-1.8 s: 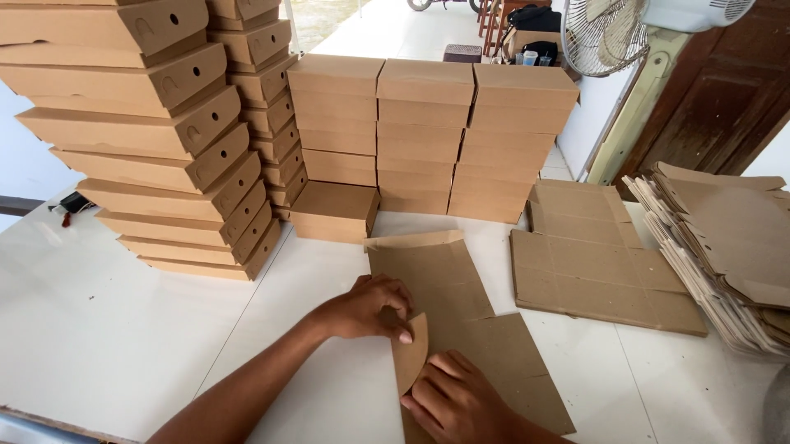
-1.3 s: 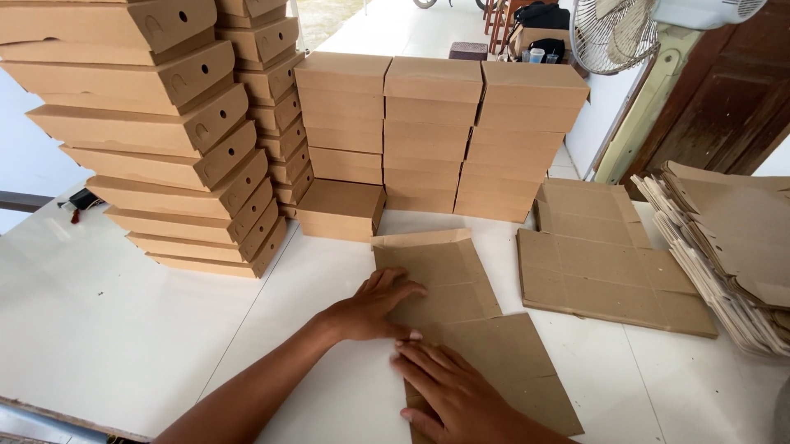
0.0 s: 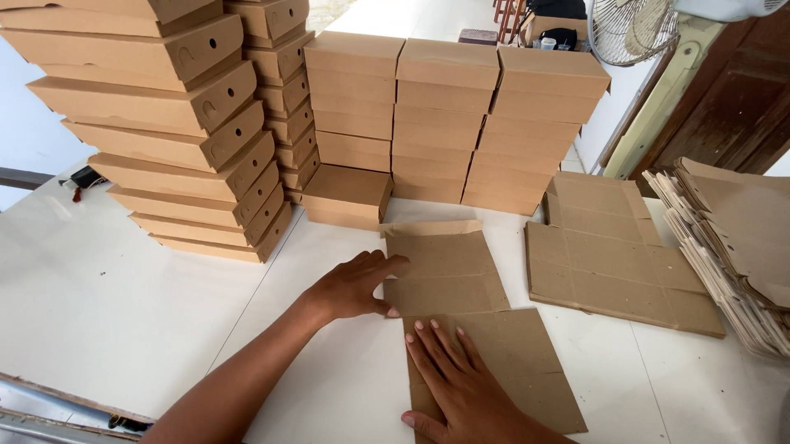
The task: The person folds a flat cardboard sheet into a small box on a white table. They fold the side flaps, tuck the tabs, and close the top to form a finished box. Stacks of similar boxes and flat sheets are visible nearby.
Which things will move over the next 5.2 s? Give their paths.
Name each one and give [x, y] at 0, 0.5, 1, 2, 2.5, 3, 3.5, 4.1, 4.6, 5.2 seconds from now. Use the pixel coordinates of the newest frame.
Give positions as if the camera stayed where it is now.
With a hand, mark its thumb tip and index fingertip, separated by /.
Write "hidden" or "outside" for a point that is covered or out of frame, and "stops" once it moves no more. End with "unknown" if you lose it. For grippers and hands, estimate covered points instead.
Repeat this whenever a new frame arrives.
left hand: [392, 315]/[405, 275] [397, 288]/[383, 263] [393, 284]/[383, 265] [419, 323]/[434, 303] [423, 295]/[431, 264] [423, 286]/[422, 251] [421, 278]/[418, 247] [414, 283]/[409, 238] [411, 284]/[406, 228] [429, 271]/[419, 234]

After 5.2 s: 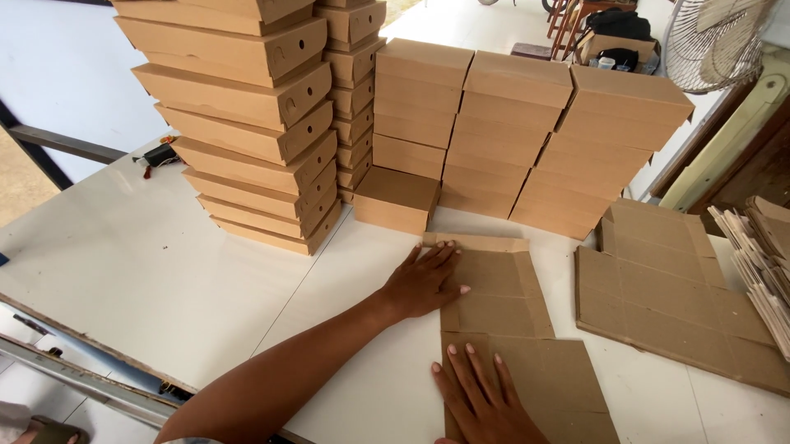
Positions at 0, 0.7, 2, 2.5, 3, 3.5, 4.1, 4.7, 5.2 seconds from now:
brown cardboard box blank: [507, 345] [507, 348] [518, 368] [518, 368] [513, 369] [511, 372] [498, 367] [498, 370] [508, 373]
left hand: [467, 288]/[460, 249] [474, 319]/[474, 279] [473, 273]/[469, 239] [472, 277]/[456, 239] [462, 286]/[466, 267] [472, 300]/[483, 279] [486, 312]/[486, 275] [498, 311]/[486, 267] [495, 309]/[493, 275]
right hand: outside/[435, 368] [424, 440]/[432, 367] [427, 408]/[440, 391] [434, 411]/[440, 391] [426, 417]/[435, 392] [427, 427]/[427, 394] [414, 439]/[403, 402] [406, 438]/[401, 410] [516, 308]/[533, 275]

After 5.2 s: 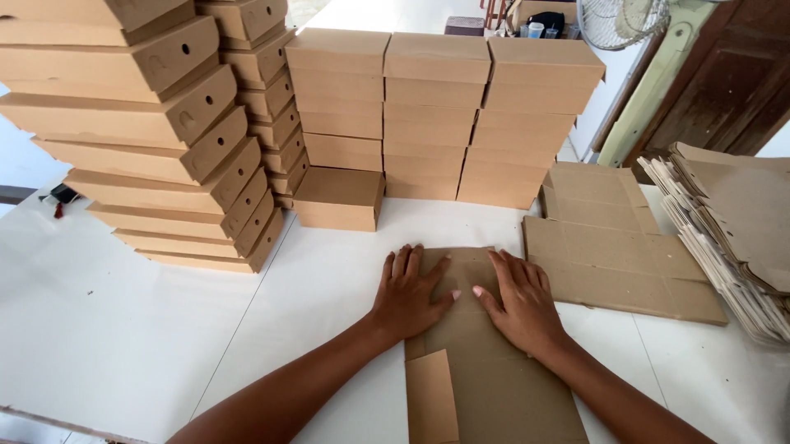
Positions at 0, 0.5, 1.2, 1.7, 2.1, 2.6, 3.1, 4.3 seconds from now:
left hand: [454, 294]/[449, 259] [454, 305]/[451, 266] [462, 300]/[454, 262] [466, 300]/[458, 262] [466, 298]/[463, 258] [473, 303]/[468, 262] [471, 301]/[471, 260] [493, 330]/[542, 306]
right hand: [475, 289]/[487, 253] [462, 306]/[462, 255] [473, 277]/[478, 243] [484, 278]/[484, 249] [465, 305]/[472, 260] [472, 307]/[475, 263] [469, 313]/[473, 264] [522, 397]/[515, 348]

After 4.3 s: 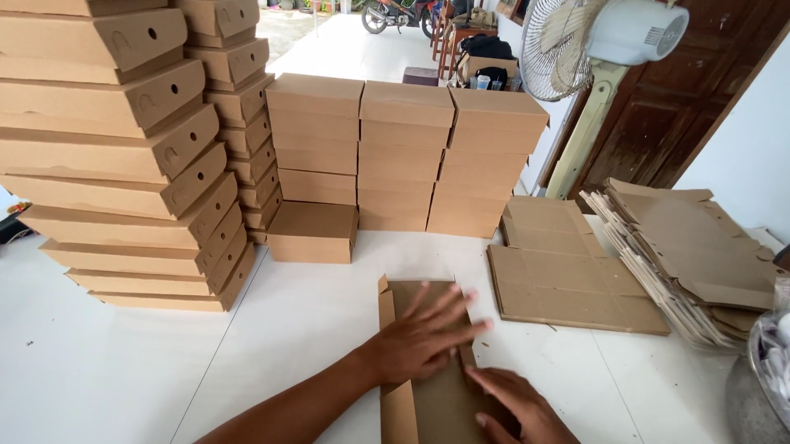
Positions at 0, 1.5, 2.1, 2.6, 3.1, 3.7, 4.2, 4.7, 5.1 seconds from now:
brown cardboard box blank: [434, 382] [423, 373] [424, 361] [425, 361] [421, 359] [422, 358] [422, 351] stops
left hand: [447, 353]/[488, 324] [451, 345]/[464, 340] [443, 339]/[459, 329] [444, 337]/[461, 331] [444, 340]/[460, 331] [447, 338]/[459, 331] [449, 337]/[453, 329] [449, 337]/[452, 330] [442, 332]/[454, 326]
right hand: [477, 416]/[468, 368] [471, 422]/[468, 379] [470, 393]/[478, 360] [498, 351]/[499, 356] [459, 405]/[451, 351] [442, 439]/[432, 390] unknown

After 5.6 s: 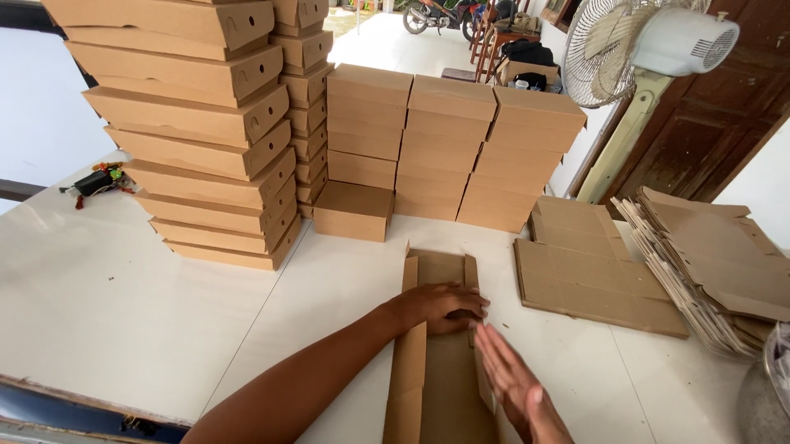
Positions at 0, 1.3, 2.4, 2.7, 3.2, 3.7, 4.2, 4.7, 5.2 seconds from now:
brown cardboard box blank: [443, 343] [450, 348] [447, 327] [455, 311] [461, 314] [471, 323] stops
left hand: [474, 324]/[481, 320] [421, 313]/[437, 285] [414, 344]/[407, 306] [416, 326]/[425, 292] [419, 323]/[406, 265] [439, 295]/[439, 275] [431, 285]/[432, 241] [433, 285]/[443, 259] [428, 285]/[436, 269]
right hand: [530, 393]/[478, 336] outside/[536, 395] [497, 353]/[496, 319] [498, 348]/[505, 299] [513, 344]/[514, 289] [502, 346]/[504, 300] [500, 326]/[537, 263] [505, 318]/[529, 291] [509, 317]/[523, 301]

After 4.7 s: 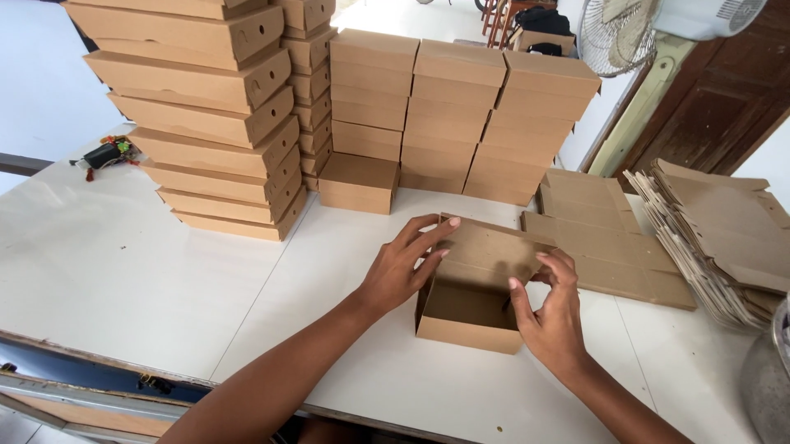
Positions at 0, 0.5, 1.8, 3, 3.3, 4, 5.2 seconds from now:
brown cardboard box blank: [478, 289] [476, 288] [486, 290] [477, 288] [482, 301] [465, 270] [475, 271]
left hand: [442, 249]/[453, 223] [437, 248]/[446, 232] [449, 260]/[458, 230] [440, 254]/[442, 258] [447, 289]/[452, 249] [429, 299]/[443, 250] [444, 317]/[458, 246]
right hand: [516, 283]/[541, 255] [519, 281]/[534, 266] [513, 289]/[546, 258] [527, 266]/[519, 257] [535, 289]/[526, 276] [516, 313]/[517, 262] [511, 299]/[513, 264]

